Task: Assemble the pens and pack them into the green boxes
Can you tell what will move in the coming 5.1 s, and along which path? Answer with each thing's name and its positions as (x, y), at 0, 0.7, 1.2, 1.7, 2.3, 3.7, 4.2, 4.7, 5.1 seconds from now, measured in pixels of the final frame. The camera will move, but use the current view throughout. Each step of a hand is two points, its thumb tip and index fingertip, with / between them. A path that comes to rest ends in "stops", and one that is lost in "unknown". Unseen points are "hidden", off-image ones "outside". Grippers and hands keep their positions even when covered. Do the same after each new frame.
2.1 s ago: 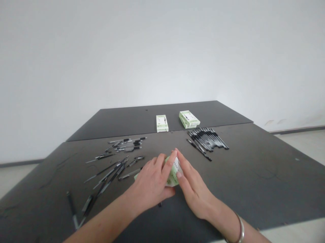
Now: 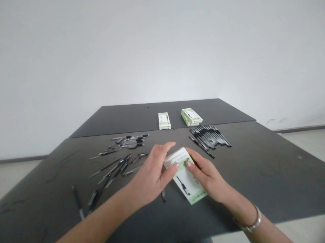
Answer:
green and white pen box: (187, 176) (180, 174) (182, 175) (182, 180) (182, 181) (176, 173) (171, 157) (165, 115) (163, 116)
left hand: (177, 165)/(177, 145) (168, 166)/(177, 155) (168, 166)/(176, 160) (168, 165)/(163, 172) (167, 168)/(166, 172) (165, 153)/(173, 144) (163, 143)/(162, 133) (150, 135)/(149, 130) (153, 138)/(152, 133)
right hand: (186, 163)/(178, 150) (181, 186)/(176, 157) (182, 186)/(176, 157) (186, 194)/(173, 164) (185, 193)/(173, 166) (175, 184)/(170, 155) (167, 161)/(171, 142) (167, 116)/(167, 117) (167, 119)/(169, 119)

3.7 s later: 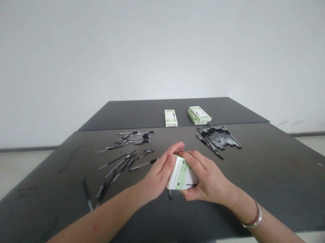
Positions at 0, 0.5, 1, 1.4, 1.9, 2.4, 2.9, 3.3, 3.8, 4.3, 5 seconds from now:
green and white pen box: (185, 175) (179, 157) (171, 112) (169, 114) (170, 113) stops
green and white pen box: (171, 117) (171, 117) (171, 117) (171, 117) (168, 111) (174, 117) (173, 121) stops
green and white pen box: (200, 113) (200, 113) (200, 113) (200, 113) (200, 113) (198, 111) (196, 113) (199, 161) (192, 169) (188, 191) (173, 178)
left hand: (174, 153)/(182, 144) (171, 142)/(169, 131) (157, 133)/(155, 127) (159, 136)/(158, 130) (171, 120)/(169, 114) (173, 121)/(170, 115) (185, 119)/(176, 105) (201, 154)/(195, 130) (194, 186)/(191, 147) (197, 242)/(204, 172) (195, 204)/(192, 164)
right hand: (183, 185)/(179, 155) (175, 161)/(178, 141) (174, 113)/(174, 114) (173, 117)/(175, 117) (176, 116)/(174, 117) (198, 112)/(205, 109) (201, 124)/(208, 110) (205, 173)/(209, 150) (233, 183)/(221, 156) (225, 198)/(205, 191) (207, 197)/(193, 173)

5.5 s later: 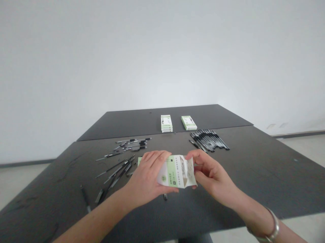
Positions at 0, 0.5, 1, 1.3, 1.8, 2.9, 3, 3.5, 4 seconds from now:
green and white pen box: (165, 171) (167, 171) (161, 166) (163, 162) (166, 161) stops
black capped gel pen: hidden hidden hidden hidden hidden (201, 143) (200, 142) (205, 137) (187, 152)
left hand: (181, 194)/(174, 158) (173, 187)/(172, 160) (167, 174)/(174, 154) (169, 170)/(174, 148) (173, 170)/(176, 148) (171, 169)/(175, 149) (171, 169)/(175, 149) (173, 168)/(176, 148) (175, 168)/(179, 147)
right hand: (193, 175)/(186, 161) (193, 175)/(185, 173) (198, 146)/(197, 146) (197, 144)/(197, 146) (206, 144)/(216, 132) (201, 139)/(198, 139) (199, 140)/(199, 141) (203, 136)/(203, 135) (192, 151)/(191, 139)

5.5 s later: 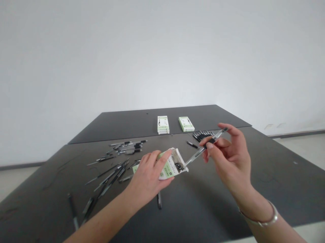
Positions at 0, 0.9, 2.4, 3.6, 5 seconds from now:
right hand: (207, 145)/(217, 128) (187, 155)/(180, 149) (182, 164)/(174, 150) (183, 157)/(199, 136) (202, 140)/(202, 144)

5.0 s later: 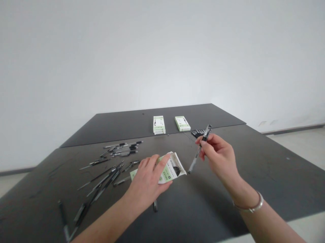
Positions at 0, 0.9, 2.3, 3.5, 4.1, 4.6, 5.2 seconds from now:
black capped gel pen: (200, 149) (175, 162) hidden hidden hidden hidden hidden
black capped gel pen: hidden hidden (207, 142) (173, 163) hidden hidden hidden
right hand: (200, 140)/(201, 144) (184, 160)/(182, 147) (205, 137)/(200, 139) (183, 155)/(176, 144) (199, 146)/(198, 147) (191, 150)/(204, 131) (187, 165)/(177, 152)

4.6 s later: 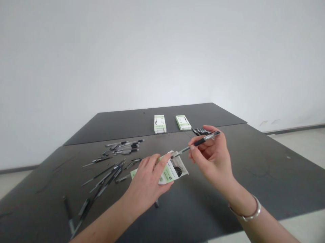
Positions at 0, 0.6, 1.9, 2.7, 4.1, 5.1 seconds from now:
green and white pen box: (159, 169) (158, 172) (153, 178) (154, 171) hidden (173, 126)
green and white pen box: (183, 122) (183, 122) (183, 122) (183, 122) (193, 116) (178, 196)
left hand: (168, 179)/(171, 154) (167, 179)/(167, 154) (164, 184)/(167, 156) (166, 175)/(165, 145) unknown
right hand: (190, 148)/(203, 130) (187, 162)/(177, 150) (177, 170)/(171, 153) (174, 172)/(175, 146) (193, 125)/(198, 112) (189, 192)/(181, 176)

